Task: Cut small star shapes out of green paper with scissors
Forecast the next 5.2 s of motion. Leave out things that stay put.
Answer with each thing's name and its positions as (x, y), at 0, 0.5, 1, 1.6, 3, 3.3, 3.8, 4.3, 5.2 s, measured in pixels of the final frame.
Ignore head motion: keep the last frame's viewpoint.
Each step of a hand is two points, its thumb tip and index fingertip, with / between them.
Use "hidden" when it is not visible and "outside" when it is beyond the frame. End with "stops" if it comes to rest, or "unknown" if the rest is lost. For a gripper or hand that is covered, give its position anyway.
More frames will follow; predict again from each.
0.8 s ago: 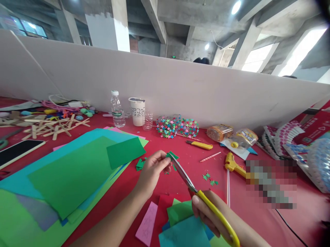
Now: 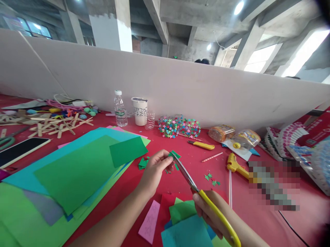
left hand: (173, 157)/(172, 163) (175, 158)/(174, 163) (171, 156)/(170, 159) (170, 154)/(171, 156) (172, 158)/(171, 162) (173, 157)/(175, 161) (172, 155)/(172, 160) stops

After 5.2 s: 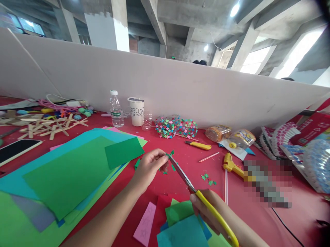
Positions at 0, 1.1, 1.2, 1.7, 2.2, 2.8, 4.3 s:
right hand: (184, 194)/(196, 213) (184, 195)/(197, 213) (184, 195)/(197, 213) (190, 194)/(196, 215) (192, 195)/(199, 215) (188, 195)/(199, 216) (184, 192)/(193, 216)

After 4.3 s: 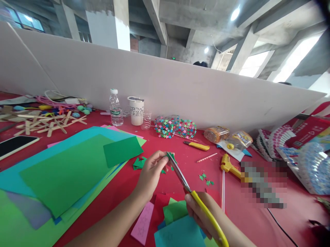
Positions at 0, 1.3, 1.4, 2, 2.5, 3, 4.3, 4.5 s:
yellow-handled scissors: (192, 193) (199, 182) (202, 178) (201, 179) (198, 185) (195, 183) stops
small green paper piece: (171, 157) (188, 189) (190, 183) (190, 184) (181, 181) hidden hidden hidden
left hand: (169, 157)/(172, 158) (183, 184)/(182, 188) (172, 167)/(168, 173) (163, 168)/(159, 172) (181, 179)/(180, 181) (147, 154)/(146, 149) (156, 164)/(154, 167) (172, 165)/(171, 162)
right hand: (182, 191)/(190, 214) (193, 188)/(197, 192) (197, 185)/(198, 188) (195, 185)/(197, 187) (191, 189)/(197, 194) (190, 186)/(201, 191) stops

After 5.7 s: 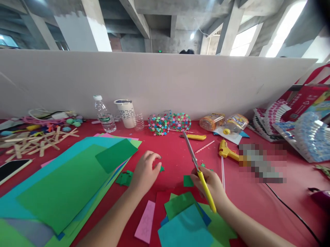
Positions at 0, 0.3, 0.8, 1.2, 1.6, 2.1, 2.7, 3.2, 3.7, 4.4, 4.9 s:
yellow-handled scissors: (200, 174) (197, 172) (193, 175) (190, 178) (191, 176) (194, 175) (198, 171) (200, 168) (203, 176) (190, 189) (192, 189)
small green paper square: (188, 181) (187, 181) (185, 184) (183, 186) (184, 184) (185, 182) (188, 178) (188, 177) (187, 181) (159, 157) (162, 157)
tiny green paper star: (162, 169) (162, 169) (163, 167) (170, 168) (176, 168) (182, 168) hidden hidden hidden hidden hidden
right hand: (192, 177)/(196, 181) (190, 177)/(196, 182) (191, 182)/(198, 184) (191, 185)/(198, 185) (192, 184)/(199, 184) (191, 181)/(200, 182) (193, 174)/(198, 179) (193, 173)/(199, 180) (189, 176)/(195, 183) (181, 198)/(195, 202) (182, 195)/(191, 205)

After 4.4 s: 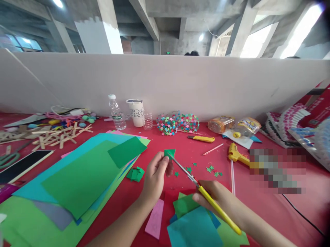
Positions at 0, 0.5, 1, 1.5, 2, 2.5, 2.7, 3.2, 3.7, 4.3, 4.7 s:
right hand: (191, 196)/(205, 202) (193, 193)/(201, 204) (191, 191)/(202, 205) (190, 189)/(201, 203) (189, 190)/(202, 203) (193, 192)/(205, 204) (198, 191)/(203, 205) (197, 189)/(201, 206) (193, 190)/(198, 209) (190, 188)/(201, 208) (189, 188)/(204, 208)

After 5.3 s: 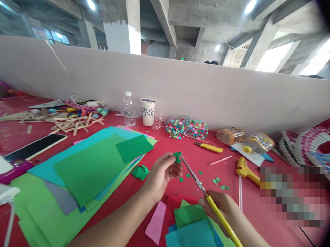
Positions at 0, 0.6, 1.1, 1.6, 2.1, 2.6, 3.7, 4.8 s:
left hand: (177, 159)/(176, 161) (177, 159)/(175, 160) (176, 158)/(176, 162) (176, 159)/(176, 163) (178, 159)/(180, 163) (176, 158)/(176, 165) (175, 158)/(176, 165) (180, 161)/(179, 167)
right hand: (193, 200)/(213, 209) (192, 201)/(213, 209) (196, 201)/(210, 218) (199, 197)/(208, 221) (195, 197)/(206, 219) (194, 198)/(207, 218) (193, 199)/(207, 217) (195, 196)/(208, 223)

